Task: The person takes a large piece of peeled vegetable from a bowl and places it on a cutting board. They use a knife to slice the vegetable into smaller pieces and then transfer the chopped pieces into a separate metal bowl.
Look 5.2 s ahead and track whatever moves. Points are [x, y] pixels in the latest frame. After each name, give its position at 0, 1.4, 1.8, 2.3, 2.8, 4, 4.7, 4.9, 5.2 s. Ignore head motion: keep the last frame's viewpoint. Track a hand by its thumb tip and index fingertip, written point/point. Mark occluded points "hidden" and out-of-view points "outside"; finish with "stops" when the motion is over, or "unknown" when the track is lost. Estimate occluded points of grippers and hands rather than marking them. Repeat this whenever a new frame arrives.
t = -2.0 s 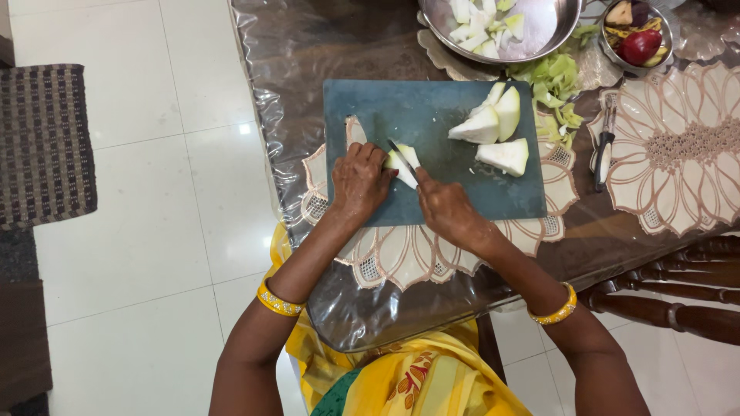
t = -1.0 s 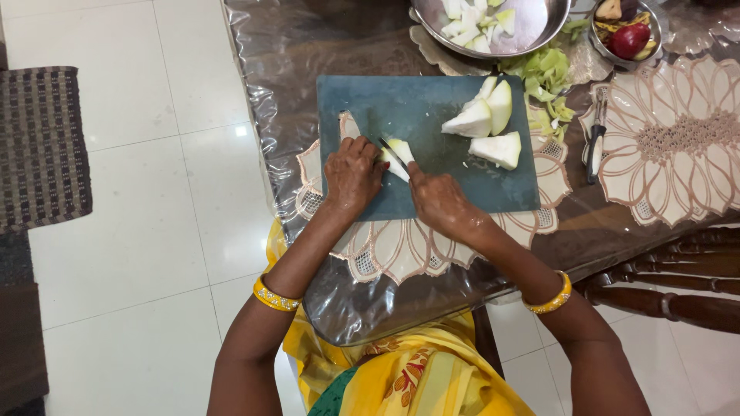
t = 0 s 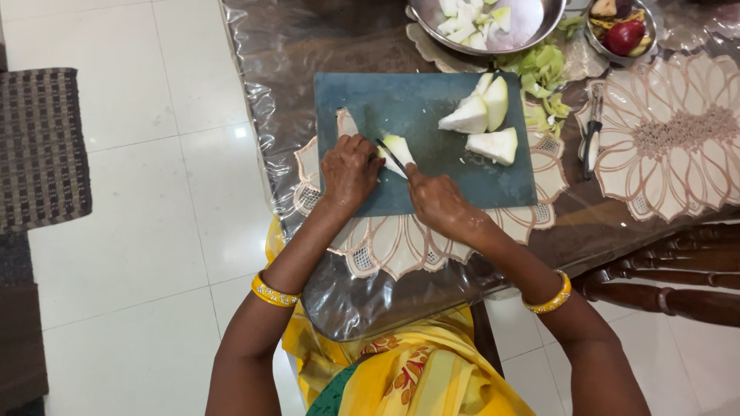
orange-handled knife: [404, 170] [401, 176] [423, 181] [397, 172] [437, 198] [444, 183] stops
small peeled gourd piece: [394, 155] [396, 154] [394, 152] [393, 151] [394, 150] [395, 140] [463, 2] stops
left hand: [380, 161]/[374, 156] [376, 160]/[372, 156] [374, 158]/[370, 154] [372, 157]/[370, 156] [371, 156]/[368, 155] [360, 148]/[365, 135] [364, 151]/[370, 130] stops
right hand: [413, 187]/[412, 168] [417, 190]/[409, 169] [427, 202]/[428, 181] [412, 182]/[405, 167] [444, 211]/[440, 195] [390, 141]/[397, 117] [483, 125]/[498, 121] [480, 162]/[499, 132] [481, 163]/[495, 137]

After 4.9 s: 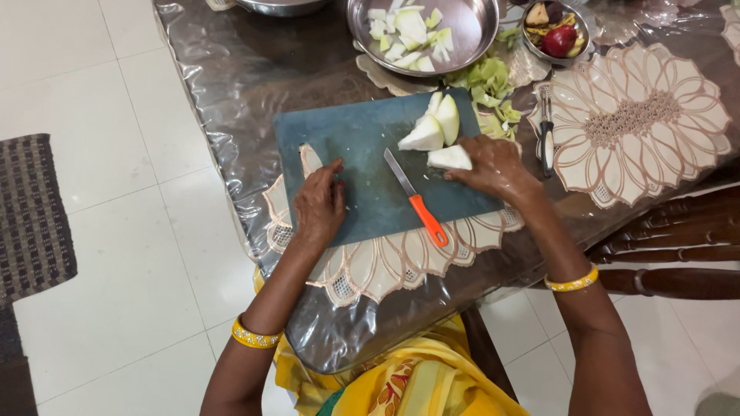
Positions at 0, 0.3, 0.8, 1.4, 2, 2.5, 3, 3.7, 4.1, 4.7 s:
orange-handled knife: [415, 198] [415, 198] [415, 198] [419, 194] [424, 193] [410, 191] [400, 189] [418, 201] [392, 192] [399, 198]
peeled gourd wedge: [451, 158] [449, 164] [353, 181] [365, 183] [362, 184] stops
left hand: [336, 182]/[338, 161] [336, 183]/[338, 161] [354, 190]/[338, 154] [372, 206]/[347, 159] [371, 208]/[343, 155] [370, 203]/[348, 158] [366, 200]/[343, 158] stops
right hand: [448, 177]/[462, 147] [449, 178]/[459, 151] [360, 186]/[373, 169] [425, 209]/[435, 204] [426, 202]/[439, 205] [412, 202]/[410, 183] [416, 204]/[408, 196] [421, 210]/[425, 209] [407, 210]/[404, 206] [406, 210]/[408, 209]

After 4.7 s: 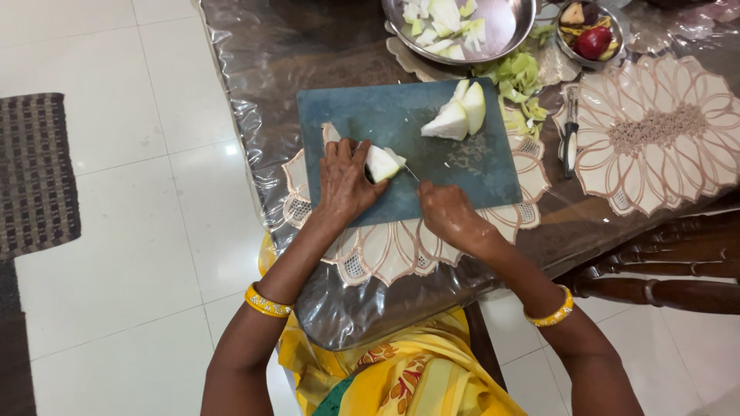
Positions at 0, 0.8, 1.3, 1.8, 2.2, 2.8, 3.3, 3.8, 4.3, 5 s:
orange-handled knife: [421, 184] [426, 186] [410, 182] [436, 198] [429, 200] [419, 172] [413, 164] [412, 164] [418, 171] [413, 176]
right hand: [426, 197]/[428, 196] [428, 201]/[432, 202] [422, 200]/[420, 195] [435, 210]/[443, 211] [430, 208]/[436, 210] [418, 179]/[425, 182] [419, 173]/[422, 175] [416, 175]/[421, 177] [418, 179]/[426, 185] [413, 183]/[420, 188]

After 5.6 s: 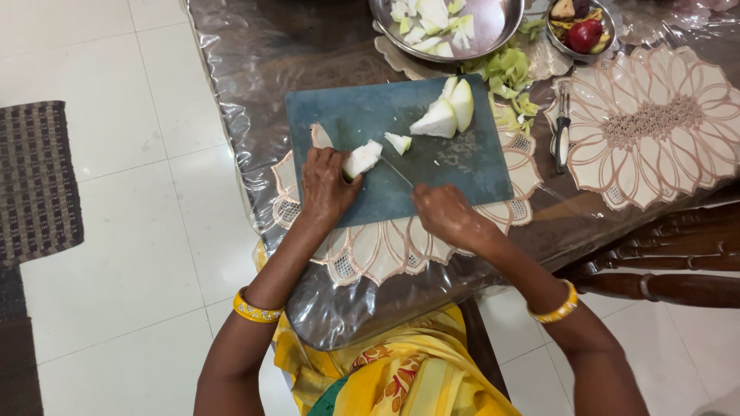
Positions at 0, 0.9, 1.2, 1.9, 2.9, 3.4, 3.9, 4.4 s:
orange-handled knife: [416, 188] [387, 175] [384, 174] [378, 174] [400, 182] [395, 168] [397, 175] [391, 170]
left hand: [357, 176]/[347, 154] [362, 182]/[346, 153] [362, 181]/[348, 154] [361, 183]/[347, 155] [361, 184]/[348, 161] [355, 187]/[340, 167] [369, 180]/[351, 156] [367, 178]/[350, 156]
right hand: [422, 203]/[424, 203] [390, 183]/[396, 186] [388, 183]/[393, 184] [383, 184]/[386, 183] [396, 190]/[406, 194] [399, 174]/[406, 176] [399, 185]/[406, 186] [390, 177]/[401, 182]

